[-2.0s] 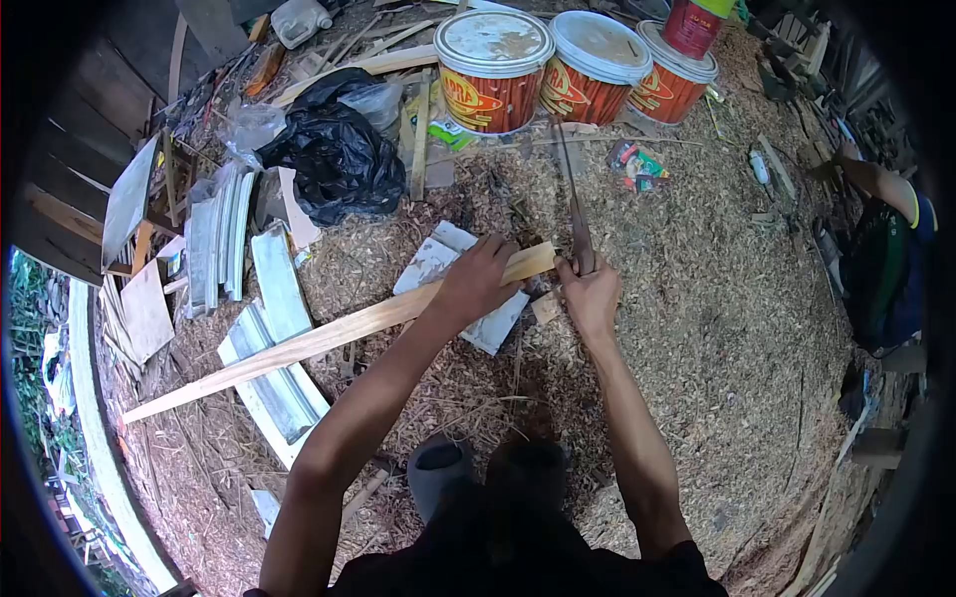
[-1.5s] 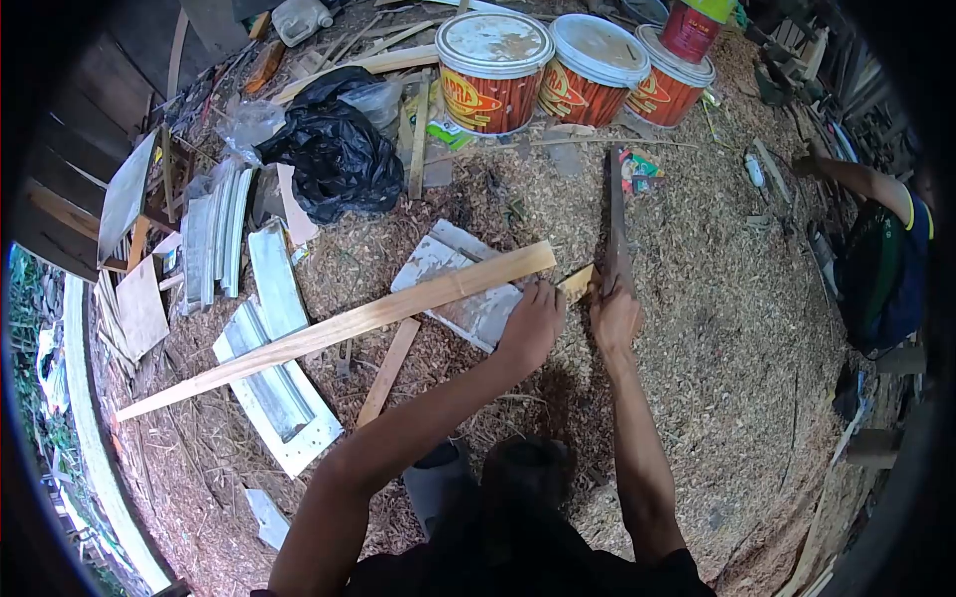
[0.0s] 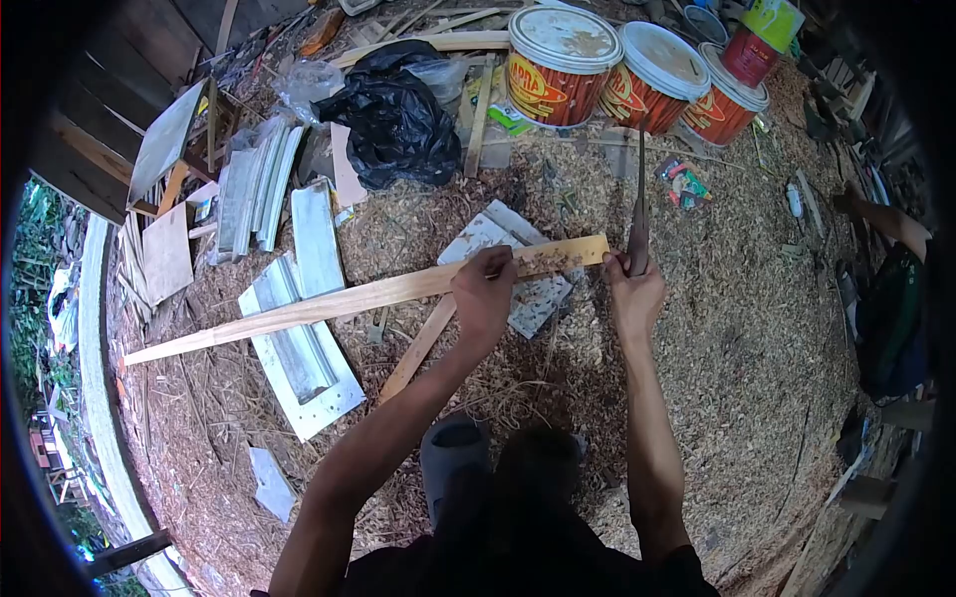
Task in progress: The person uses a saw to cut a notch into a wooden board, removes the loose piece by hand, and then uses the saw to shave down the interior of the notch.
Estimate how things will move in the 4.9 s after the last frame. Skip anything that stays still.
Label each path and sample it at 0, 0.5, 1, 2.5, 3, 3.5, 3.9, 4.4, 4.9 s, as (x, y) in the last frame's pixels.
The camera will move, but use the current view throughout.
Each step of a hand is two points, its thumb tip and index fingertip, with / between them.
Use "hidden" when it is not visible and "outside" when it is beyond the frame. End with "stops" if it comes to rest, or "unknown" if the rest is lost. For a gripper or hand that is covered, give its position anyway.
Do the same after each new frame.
hand saw with wooden handle: (639, 216) (632, 217) (631, 215) (667, 236) (640, 224) (672, 217) (668, 215) (674, 216) (672, 230)
long pale wooden board: (366, 297) (367, 297) (361, 299) (392, 293) (387, 294) (399, 291) (407, 289) (405, 291) (398, 296)
short yellowish wood piece: (560, 255) (558, 255) (555, 254) (592, 252) (582, 253) (593, 251) (594, 254) (595, 251) (592, 259)
left hand: (515, 262)/(506, 250) (508, 258)/(494, 250) (505, 255)/(495, 254) (560, 275)/(557, 237) (437, 241)/(432, 208) (561, 272)/(559, 234) (564, 276)/(556, 242) (558, 274)/(552, 241) (558, 285)/(550, 252)
right hand: (612, 256)/(620, 256) (610, 254)/(621, 263) (611, 248)/(624, 267) (640, 277)/(648, 287) (615, 266)/(619, 265) (648, 252)/(652, 258) (641, 252)/(648, 261) (639, 246)/(647, 261) (640, 259)/(648, 276)

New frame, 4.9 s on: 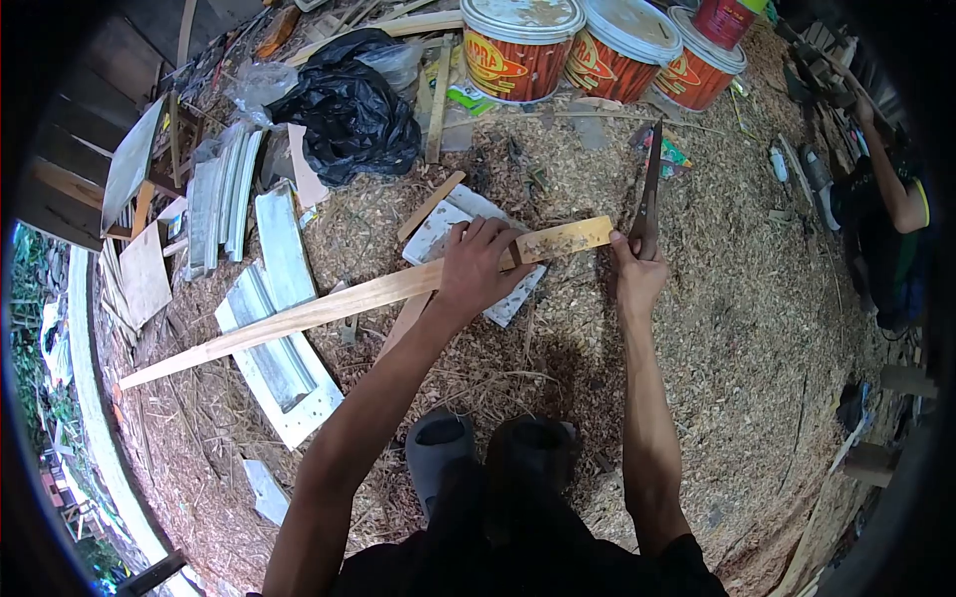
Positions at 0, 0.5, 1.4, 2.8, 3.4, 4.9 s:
hand saw with wooden handle: (650, 201) (647, 191) (660, 194) (673, 193) (694, 216) (575, 304)
long pale wooden board: (364, 296) (364, 297) (377, 292) (383, 290) (376, 293) (398, 286)
short yellowish wood piece: (565, 239) (564, 241) (586, 234) (597, 232) stops
left hand: (529, 269)/(517, 235) (529, 268)/(520, 235) (550, 264)/(540, 228) (563, 260)/(554, 227) (534, 230)/(526, 211) (542, 249)/(525, 234)
right hand: (617, 235)/(626, 252) (617, 234)/(629, 250) (634, 230)/(645, 246) (646, 225)/(657, 242) (715, 270)/(687, 301) (590, 368)/(587, 396)

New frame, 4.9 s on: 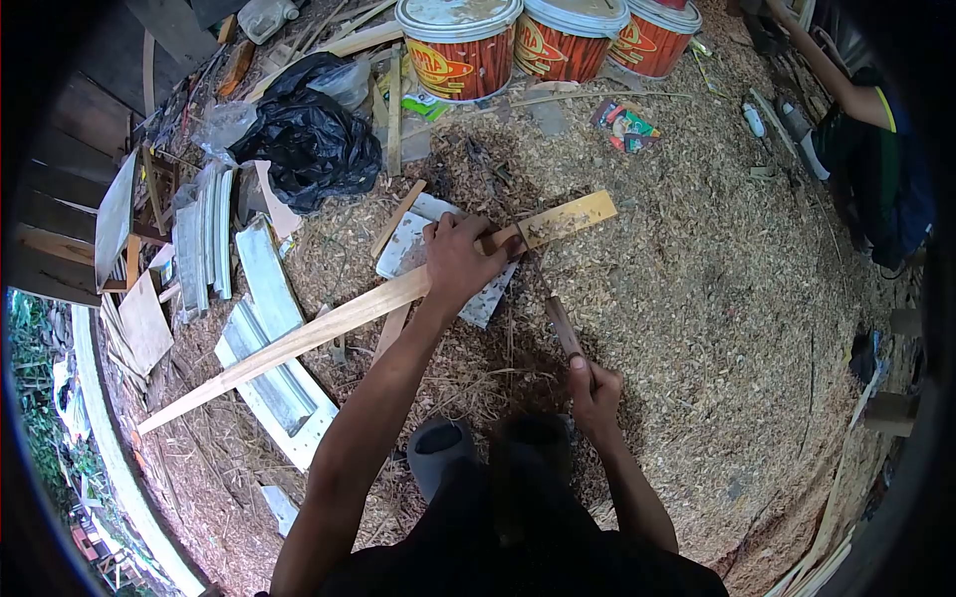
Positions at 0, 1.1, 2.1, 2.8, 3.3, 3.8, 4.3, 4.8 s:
hand saw with wooden handle: (550, 296) (545, 285) (535, 263) (547, 291) (550, 292) (549, 292) (544, 276) (540, 267)
short yellowish wood piece: (569, 218) (568, 217) (569, 218) (569, 218) (567, 217) (569, 216) (570, 253) (570, 253)
right hand: (573, 359)/(575, 387) (580, 357)/(574, 387) (567, 334)/(568, 365) (575, 365)/(572, 389) (578, 383)/(575, 407) (575, 378)/(574, 404) (572, 356)/(573, 382) (570, 349)/(567, 374)

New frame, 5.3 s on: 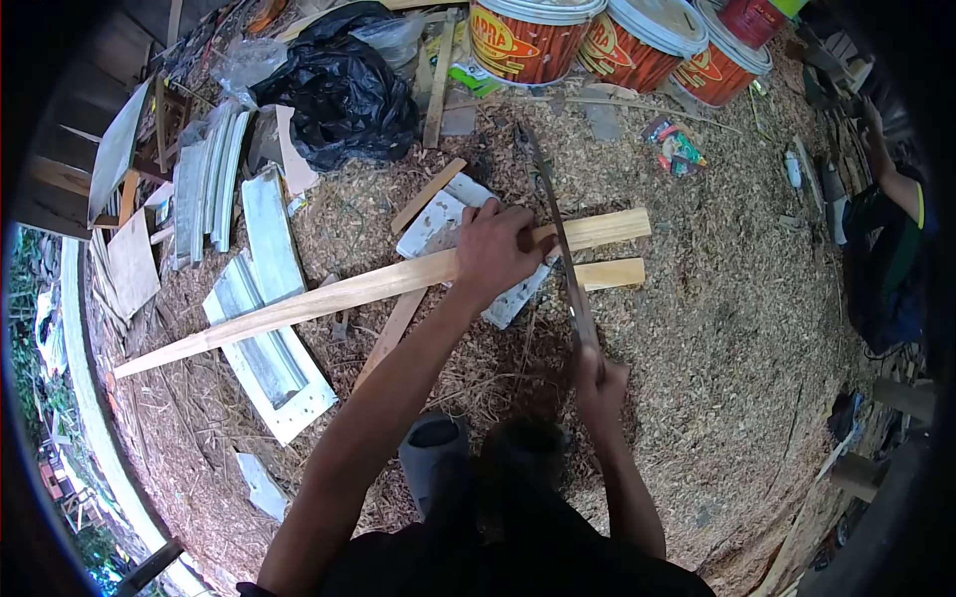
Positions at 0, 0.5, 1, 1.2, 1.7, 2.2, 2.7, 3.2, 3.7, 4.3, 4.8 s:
hand saw with wooden handle: (568, 266) (564, 254) (561, 234) (573, 292) (575, 300) (576, 306) (577, 312) (577, 331) (580, 324) (575, 309) (575, 303)
left hand: (549, 241)/(527, 234) (548, 242)/(530, 233) (537, 230)/(526, 228) (534, 225)/(529, 225) stops
right hand: (583, 347)/(576, 376) (581, 336)/(577, 369) (576, 322)/(575, 358) (590, 396)/(583, 424) (593, 397)/(586, 422) (592, 406)/(584, 426) (591, 411)/(582, 432) (585, 406)/(581, 429) (588, 414)/(580, 431) (588, 399)/(578, 419) (591, 401)/(584, 426)

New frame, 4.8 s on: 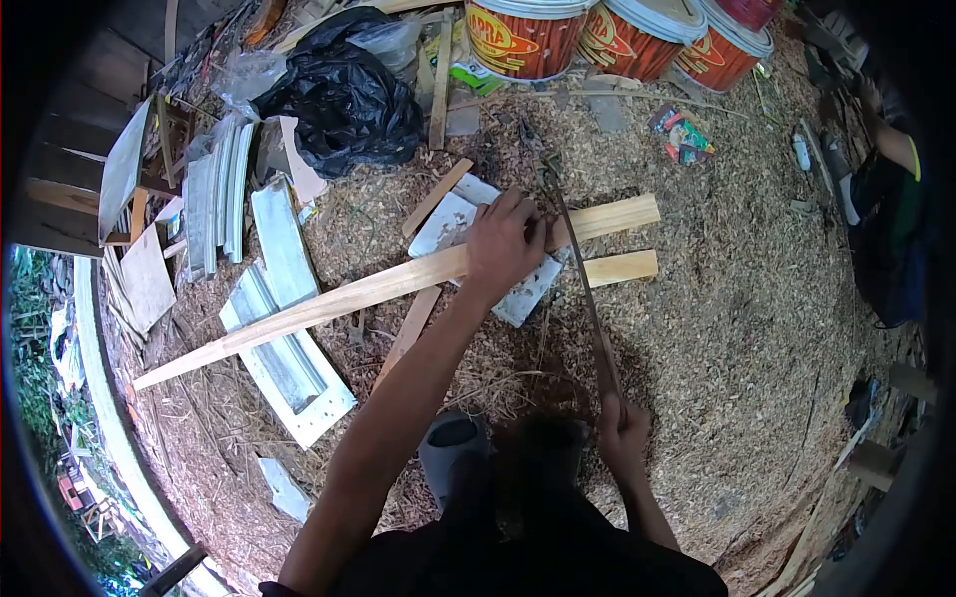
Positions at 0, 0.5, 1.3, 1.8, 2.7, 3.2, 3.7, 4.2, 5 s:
hand saw with wooden handle: (589, 298) (588, 295) (576, 253) (577, 248) (574, 249) (578, 262) (586, 298) (590, 318) (577, 256)
right hand: (606, 396)/(601, 421) (603, 391)/(596, 416) (598, 334)/(595, 366) (592, 317)/(586, 347) (585, 318)/(586, 347) (592, 343)/(585, 362) (595, 375)/(595, 401) (599, 405)/(595, 422) (590, 336)/(590, 367)

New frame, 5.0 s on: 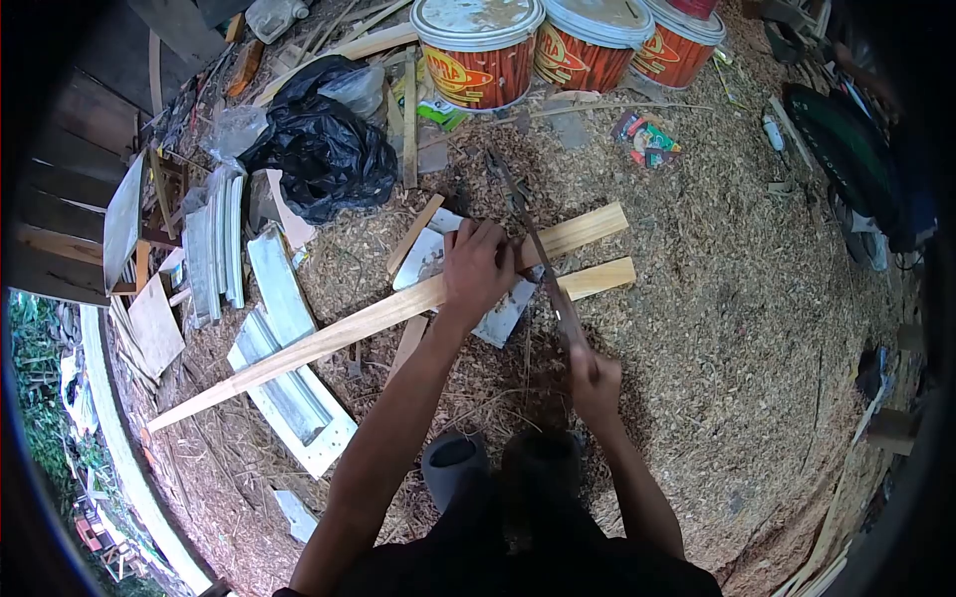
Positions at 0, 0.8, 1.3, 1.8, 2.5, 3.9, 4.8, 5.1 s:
hand saw with wooden handle: (548, 273) (562, 306) (567, 316) (567, 317) (534, 249) (558, 301) (566, 314) (537, 252)
right hand: (569, 348)/(573, 378) (583, 387)/(580, 401) (589, 398)/(586, 419) (582, 399)/(579, 420) (554, 310)/(561, 345) (576, 373)/(579, 400) (589, 402)/(585, 422) (554, 305)/(560, 337)

